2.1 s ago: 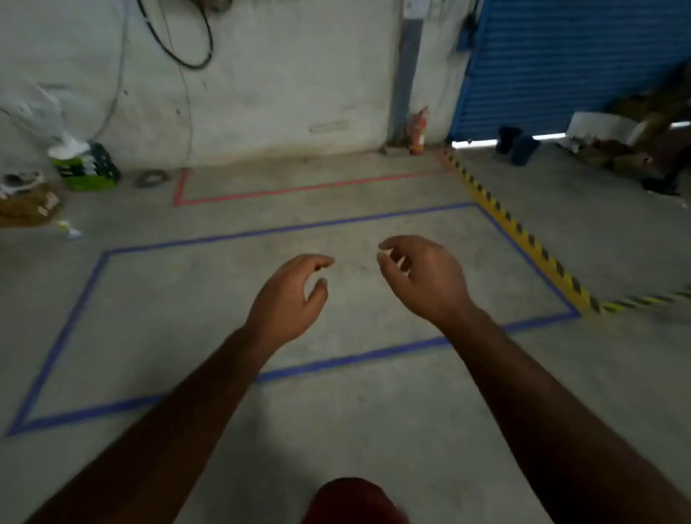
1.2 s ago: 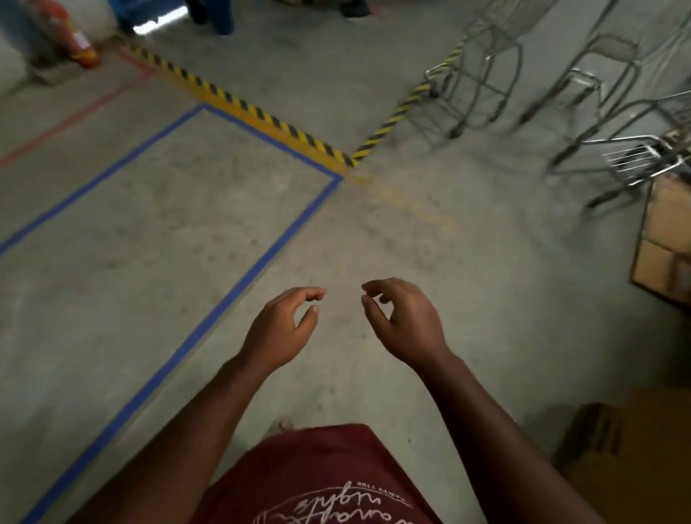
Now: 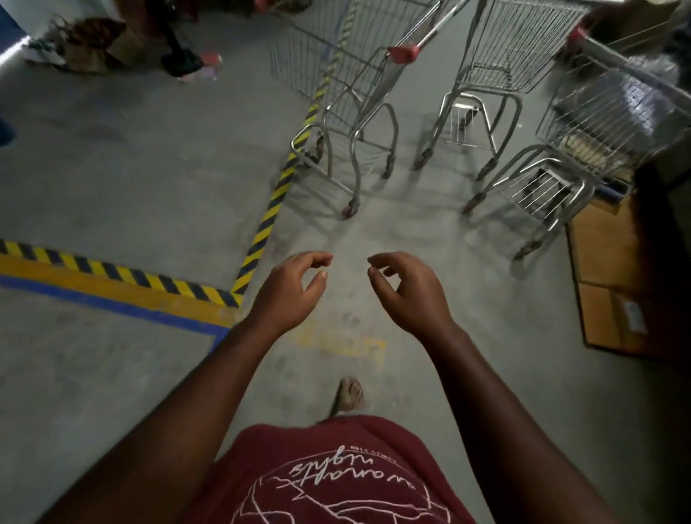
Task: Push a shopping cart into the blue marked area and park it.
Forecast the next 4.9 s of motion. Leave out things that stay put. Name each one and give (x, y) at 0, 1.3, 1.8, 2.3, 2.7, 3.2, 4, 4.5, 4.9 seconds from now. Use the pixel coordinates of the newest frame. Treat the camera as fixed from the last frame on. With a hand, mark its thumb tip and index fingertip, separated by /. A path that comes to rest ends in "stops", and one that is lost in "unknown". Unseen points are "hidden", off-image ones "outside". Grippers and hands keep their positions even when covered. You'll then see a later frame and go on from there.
metal shopping cart with white-wrapped handle: (351, 84) (348, 77) (335, 86) (301, 128) (250, 204) (161, 334) outside outside outside
left hand: (322, 272)/(328, 258) (436, 30)/(425, 38) (424, 40)/(410, 60) (409, 98)/(392, 125) (369, 202)/(368, 239) (298, 410)/(311, 431) outside unknown
right hand: (374, 270)/(371, 264) (447, 28)/(445, 17) (443, 57)/(442, 18) (430, 92)/(424, 81) (411, 178)/(412, 165) (343, 304)/(343, 284) outside outside unknown

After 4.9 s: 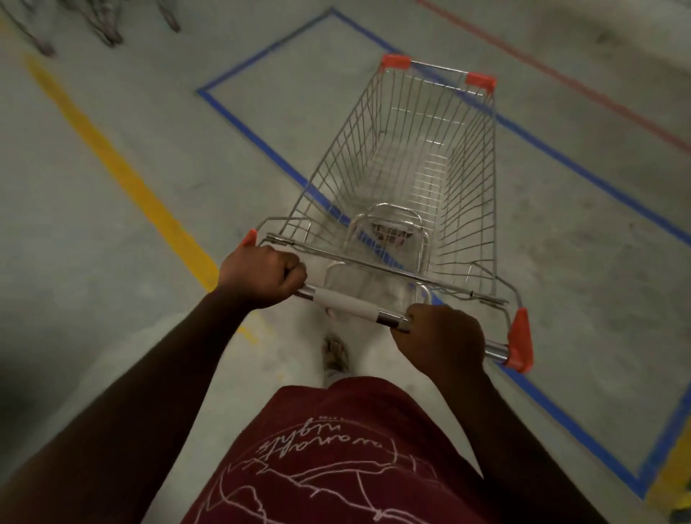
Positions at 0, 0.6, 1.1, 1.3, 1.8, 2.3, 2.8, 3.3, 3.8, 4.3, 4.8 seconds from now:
metal shopping cart with white-wrapped handle: (399, 197) (252, 33) outside outside outside outside outside outside outside outside outside
left hand: (300, 265)/(285, 277) (186, 97)/(176, 114) (146, 13)/(138, 23) outside outside outside outside outside outside outside outside
right hand: (396, 321)/(415, 330) (258, 156)/(273, 163) (197, 55)/(212, 66) (197, 22)/(206, 29) outside outside outside outside outside outside outside

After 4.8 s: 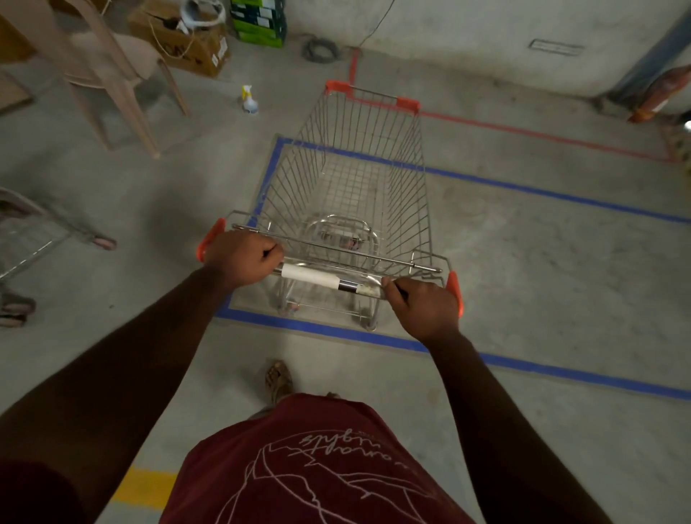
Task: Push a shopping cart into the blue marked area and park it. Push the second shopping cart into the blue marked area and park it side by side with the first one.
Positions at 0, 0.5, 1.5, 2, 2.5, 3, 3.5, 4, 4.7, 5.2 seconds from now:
metal shopping cart with white-wrapped handle: (348, 203) (339, 209) (333, 211) (314, 211) (305, 216) (316, 224) (398, 278) (398, 278) hidden hidden
left hand: (277, 245)/(267, 261) (296, 266)/(284, 280) (270, 255)/(259, 269) (254, 244)/(244, 260) (262, 272)/(256, 268) (274, 287)/(269, 272) (536, 403)/(544, 395) outside outside outside
right hand: (388, 277)/(397, 297) (412, 274)/(423, 294) (386, 280)/(397, 307) (367, 280)/(379, 303) (351, 296)/(360, 288) (365, 299)/(376, 281) (585, 429)/(577, 417) outside outside outside

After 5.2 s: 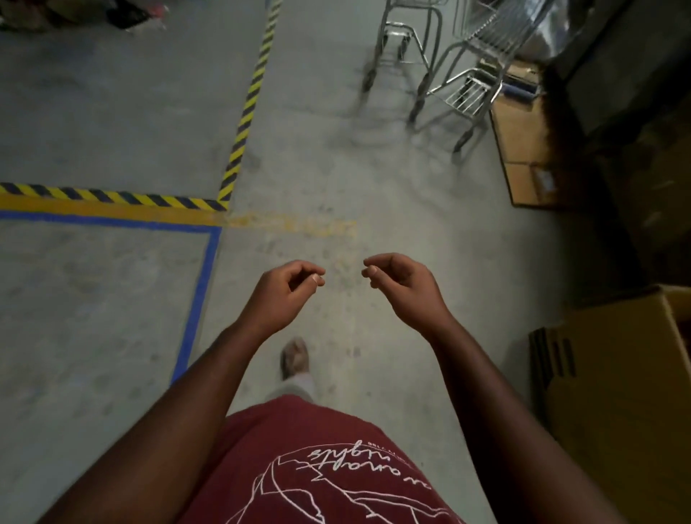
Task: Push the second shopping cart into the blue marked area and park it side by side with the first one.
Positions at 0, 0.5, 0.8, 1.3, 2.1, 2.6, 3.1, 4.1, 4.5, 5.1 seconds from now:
metal shopping cart with chrome handle: (405, 27) (405, 27) (405, 27) (405, 27) outside outside outside outside (352, 13) (381, 152)
left hand: (314, 278)/(322, 274) (357, 86)/(364, 84) (395, 30)/(401, 25) outside outside outside outside (362, 1)/(363, 23) (398, 60)/(403, 85) (433, 182)/(440, 206)
right hand: (371, 269)/(366, 266) (399, 84)/(395, 82) (425, 22)/(422, 21) outside outside outside outside outside (406, 30)/(392, 35) (428, 136)/(402, 132)

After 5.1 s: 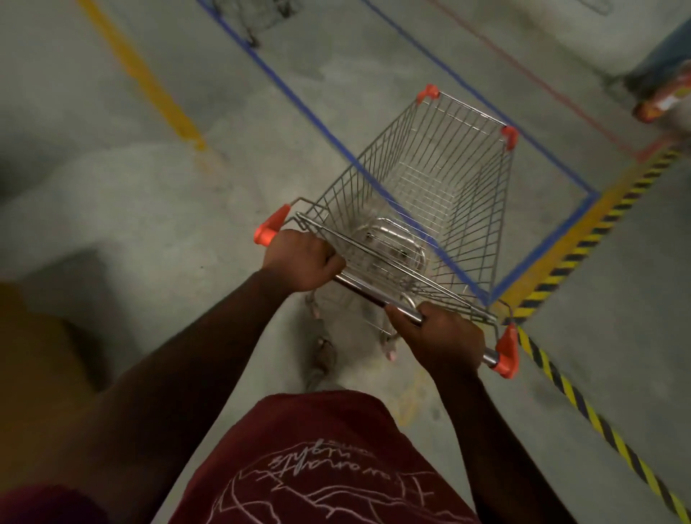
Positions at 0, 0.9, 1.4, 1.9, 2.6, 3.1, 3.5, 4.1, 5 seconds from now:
metal shopping cart with white-wrapped handle: (250, 16) (250, 16) (250, 16) (250, 16) (250, 16) (250, 16) outside outside outside
metal shopping cart with chrome handle: (405, 216) outside outside outside outside outside outside outside outside
left hand: (339, 252)/(316, 263) (247, 8)/(232, 23) outside outside outside outside outside outside outside
right hand: (389, 308)/(422, 326) (285, 45)/(312, 61) outside outside outside outside outside outside outside

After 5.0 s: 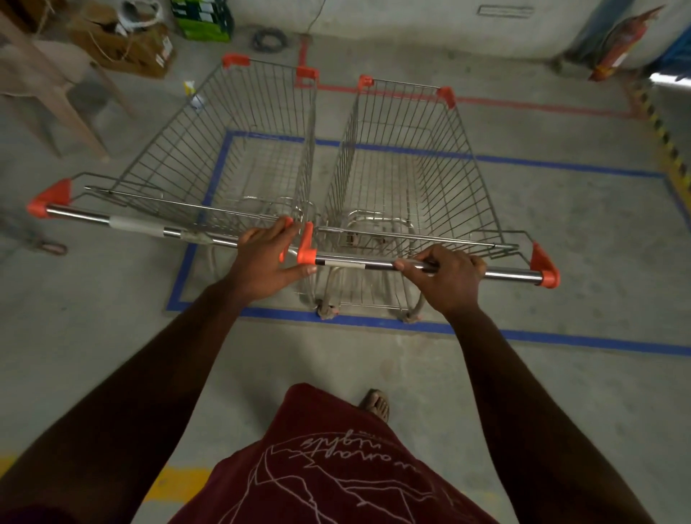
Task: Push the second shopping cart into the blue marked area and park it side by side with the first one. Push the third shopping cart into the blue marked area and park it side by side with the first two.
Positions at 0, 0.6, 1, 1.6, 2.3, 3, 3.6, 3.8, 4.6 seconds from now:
metal shopping cart with white-wrapped handle: (238, 167) (229, 169) (227, 168) (227, 168) (231, 175) (253, 186) (242, 180) stops
metal shopping cart with chrome handle: (397, 192) (396, 193) (392, 188) (395, 190) (396, 195) (420, 202) (409, 195) (417, 200) (417, 200)
left hand: (314, 267)/(298, 221) (319, 263)/(295, 219) (323, 263)/(299, 226) (324, 267)/(316, 220) (323, 260)/(314, 220) (327, 258)/(320, 217) (329, 258)/(319, 220) (349, 259)/(339, 227) outside
right hand: (400, 259)/(422, 265) (404, 257)/(423, 261) (405, 251)/(424, 254) (409, 250)/(413, 250) (407, 247)/(413, 248) (464, 260)/(440, 238) (443, 263)/(442, 237) (450, 277)/(465, 241) outside

